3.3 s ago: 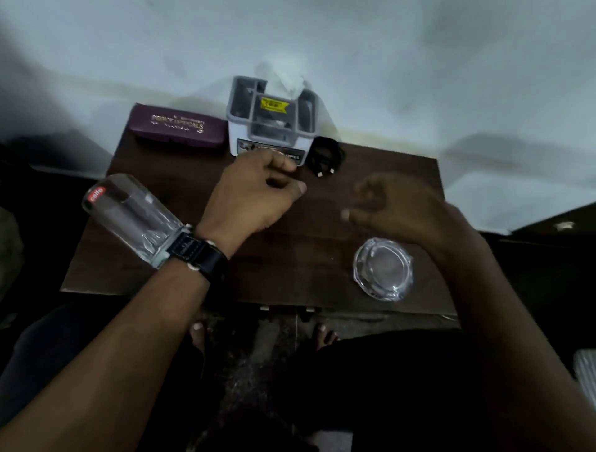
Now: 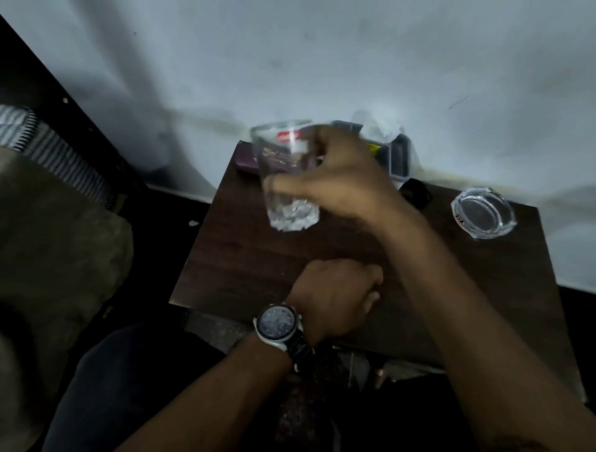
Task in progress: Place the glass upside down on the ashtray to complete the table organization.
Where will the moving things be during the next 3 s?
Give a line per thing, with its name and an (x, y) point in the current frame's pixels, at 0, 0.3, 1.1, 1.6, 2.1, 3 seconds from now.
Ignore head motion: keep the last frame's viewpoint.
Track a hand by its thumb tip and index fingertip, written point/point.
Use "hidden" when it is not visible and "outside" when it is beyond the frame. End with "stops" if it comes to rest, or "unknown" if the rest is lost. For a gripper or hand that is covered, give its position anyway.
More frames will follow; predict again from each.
clear drinking glass with red sticker: (287, 175) (486, 129) (514, 191) (509, 193) (507, 192) (497, 181)
left hand: (378, 283)/(379, 270) (392, 274)/(390, 258) (424, 264)/(421, 248) (430, 268)/(426, 252) (430, 270)/(425, 255) (430, 274)/(425, 257)
right hand: (264, 184)/(288, 146) (456, 132)/(495, 113) (492, 193)/(543, 174) (484, 200)/(539, 180) (462, 219)/(533, 189) (450, 214)/(525, 186)

